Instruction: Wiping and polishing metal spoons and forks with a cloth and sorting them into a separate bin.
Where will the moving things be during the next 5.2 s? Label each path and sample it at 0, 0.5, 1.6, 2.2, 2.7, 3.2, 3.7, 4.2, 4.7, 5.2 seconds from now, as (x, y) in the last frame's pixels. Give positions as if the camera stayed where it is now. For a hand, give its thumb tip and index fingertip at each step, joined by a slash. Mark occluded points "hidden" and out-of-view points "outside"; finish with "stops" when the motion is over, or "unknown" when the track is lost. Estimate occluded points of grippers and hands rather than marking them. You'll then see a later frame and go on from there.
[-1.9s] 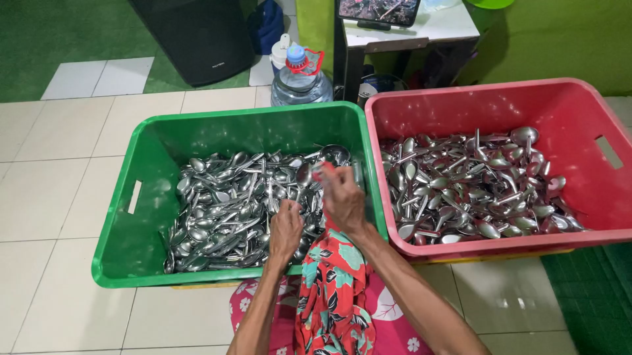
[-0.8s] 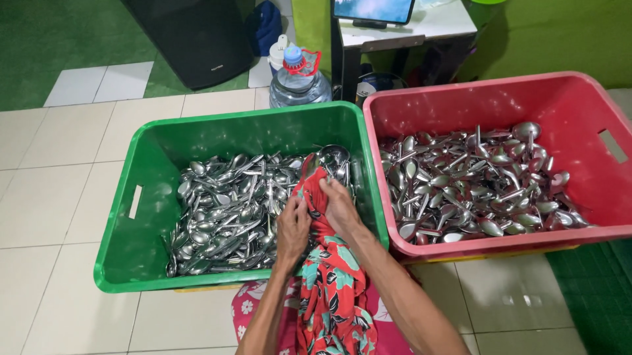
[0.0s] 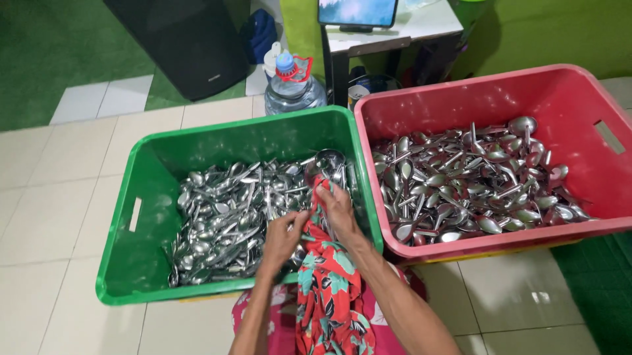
red floral cloth: (330, 276) (330, 283) (329, 294) (328, 287) (329, 282) (330, 282) (328, 288) (328, 293) (324, 297) (326, 288)
metal spoon: (311, 187) (283, 209) (271, 196) (274, 197) (299, 206) (290, 207) (294, 207) (256, 215) (269, 201) (278, 201)
left hand: (309, 212)/(307, 227) (268, 184)/(281, 191) (256, 174)/(262, 169) (270, 201)/(286, 207) (281, 223)/(295, 220) (286, 225)/(295, 219) (291, 197)/(282, 190) (238, 173)/(250, 168) (241, 171)/(260, 170) (261, 165)/(282, 174)
right hand: (319, 188)/(316, 194) (289, 219)/(294, 229) (293, 219)/(290, 206) (301, 195)/(303, 179) (311, 186)/(316, 184) (315, 184)/(314, 184) (295, 205)/(300, 211) (295, 205)/(289, 216) (284, 215)/(269, 209) (284, 199)/(282, 198)

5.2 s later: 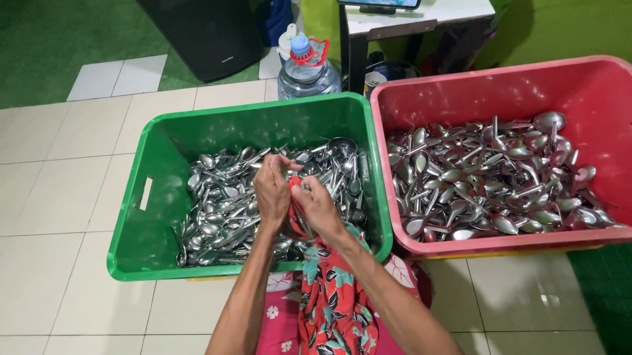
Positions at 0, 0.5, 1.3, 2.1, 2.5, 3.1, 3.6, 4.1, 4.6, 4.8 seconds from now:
red floral cloth: (332, 282) (330, 288) (333, 290) (342, 280) (336, 274) (334, 278) (334, 286) (336, 295) (333, 293) (329, 290)
metal spoon: (287, 192) (275, 197) (292, 218) (317, 191) (309, 189) (308, 188) (288, 194) (268, 171) hidden hidden
left hand: (272, 155)/(293, 165) (260, 170)/(285, 171) (270, 180)/(297, 171) (318, 214)/(319, 212) (300, 210)/(310, 217) (304, 209)/(317, 217) (286, 183)/(288, 187) (236, 171)/(243, 170) (332, 188)/(326, 190) (329, 198)/(319, 196)
right hand: (293, 191)/(292, 189) (291, 222)/(289, 220) (306, 184)/(300, 187) (322, 184)/(328, 186) (327, 174)/(328, 180) (321, 175)/(320, 166) (294, 201)/(294, 206) (292, 235)/(297, 242) (297, 250)/(306, 253) (299, 257)/(301, 256)

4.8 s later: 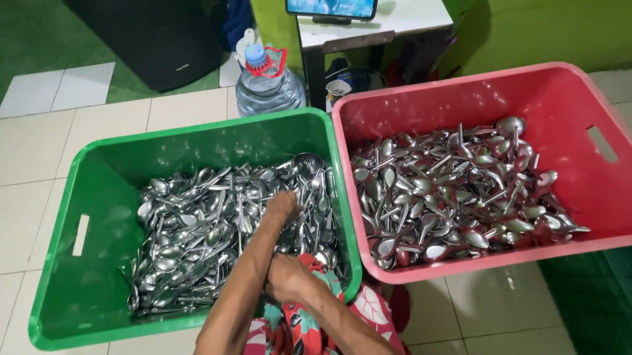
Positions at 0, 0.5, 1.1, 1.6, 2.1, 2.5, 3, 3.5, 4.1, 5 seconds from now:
red floral cloth: (301, 318) (303, 315) (307, 313) (310, 305) (309, 302) (305, 316) (305, 322) (309, 304) (302, 313) (304, 313)
metal fork: hidden hidden (267, 210) (268, 226) (255, 218) (263, 232) (256, 222) (257, 218) (235, 230) (220, 225)
left hand: (300, 209)/(290, 208) (285, 199)/(285, 200) (254, 234)/(265, 242) (255, 244)/(263, 256) (243, 241)/(254, 243) (251, 243)/(265, 247) (245, 247)/(255, 232) (250, 230)/(251, 225) (237, 221)/(242, 236) (233, 229)/(251, 228)
right hand: (267, 284)/(270, 282) (272, 280)/(278, 282) (289, 211)/(288, 209) (294, 202)/(290, 204) (306, 194)/(307, 195) (281, 216)/(271, 213) (275, 212)/(265, 199) (266, 221)/(271, 208) (249, 245)/(246, 247) (260, 247)/(262, 256)

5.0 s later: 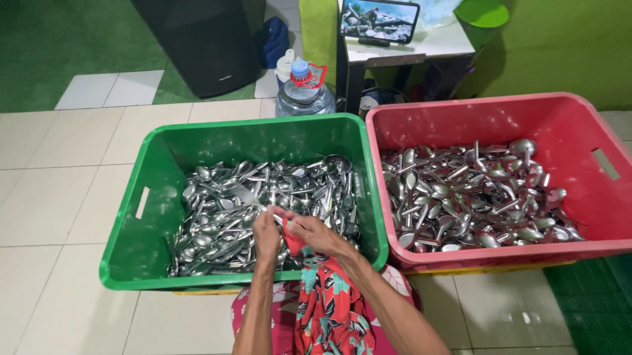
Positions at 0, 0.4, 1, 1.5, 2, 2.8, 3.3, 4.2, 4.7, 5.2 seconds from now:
red floral cloth: (329, 292) (330, 290) (331, 291) (333, 288) (331, 292) (330, 301) (324, 308) (323, 297) stops
metal fork: (261, 206) (304, 196) (306, 201) (303, 197) (311, 206) (263, 215) hidden hidden hidden hidden
left hand: (271, 211)/(286, 213) (295, 214)/(307, 225) (303, 213)/(311, 221) (297, 212)/(304, 208) (289, 204)/(294, 199) (244, 198)/(252, 198) (324, 160)/(325, 150) (315, 229)/(318, 224) (308, 201)/(306, 199) (273, 203)/(273, 207)
right hand: (294, 229)/(295, 237) (308, 204)/(303, 209) (321, 193)/(318, 188) (328, 186)/(330, 183) (307, 207)/(309, 197) (284, 237)/(282, 235) (298, 246)/(295, 247) (308, 246)/(309, 241) (297, 259)/(292, 262) (303, 239)/(298, 234)

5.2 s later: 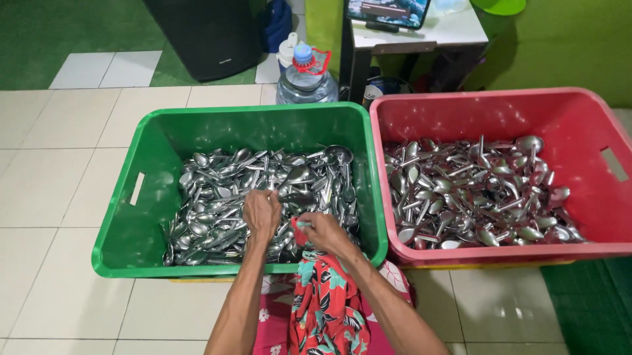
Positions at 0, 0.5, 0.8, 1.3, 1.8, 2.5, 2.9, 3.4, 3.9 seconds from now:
red floral cloth: (324, 292) (329, 276) (329, 282) (330, 278) (333, 284) (334, 276) stops
metal spoon: (286, 183) (299, 197) (301, 198) (307, 194) (305, 197) (310, 194) (305, 185) (284, 183) (319, 206)
left hand: (273, 193)/(272, 197) (287, 203)/(293, 213) (294, 201)/(295, 215) (295, 204)/(298, 218) (296, 202)/(297, 215) (292, 204)/(295, 217) (313, 195)/(313, 192) (289, 195)/(293, 198) (313, 214)/(313, 221)
right hand: (303, 231)/(298, 225) (320, 181)/(320, 175) (316, 188)/(317, 185) (321, 183)/(323, 179) (328, 187)/(329, 186) (329, 181)/(331, 173) (321, 187)/(325, 184) (314, 190)/(309, 186) (329, 176)/(330, 175)

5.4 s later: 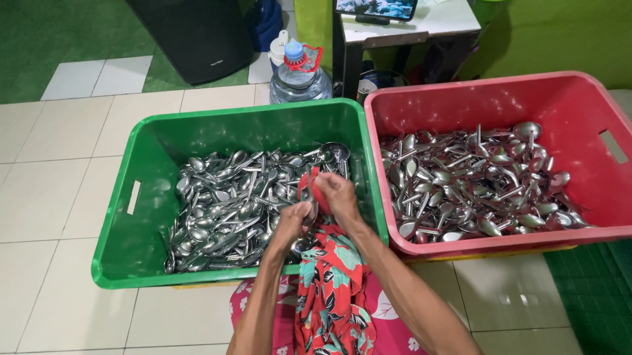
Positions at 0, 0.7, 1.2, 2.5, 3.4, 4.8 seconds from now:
metal spoon: (310, 199) (316, 182) (319, 179) (304, 190) (317, 184) (305, 197)
left hand: (307, 205)/(314, 212) (303, 197)/(307, 194) (320, 212)/(313, 227) (289, 191)/(294, 205) (321, 199)/(324, 211) (302, 197)/(305, 199)
right hand: (316, 180)/(316, 175) (319, 188)/(318, 187) (321, 187)/(318, 183) (319, 179)/(320, 171) (315, 183)/(316, 188) (312, 182)/(314, 193)

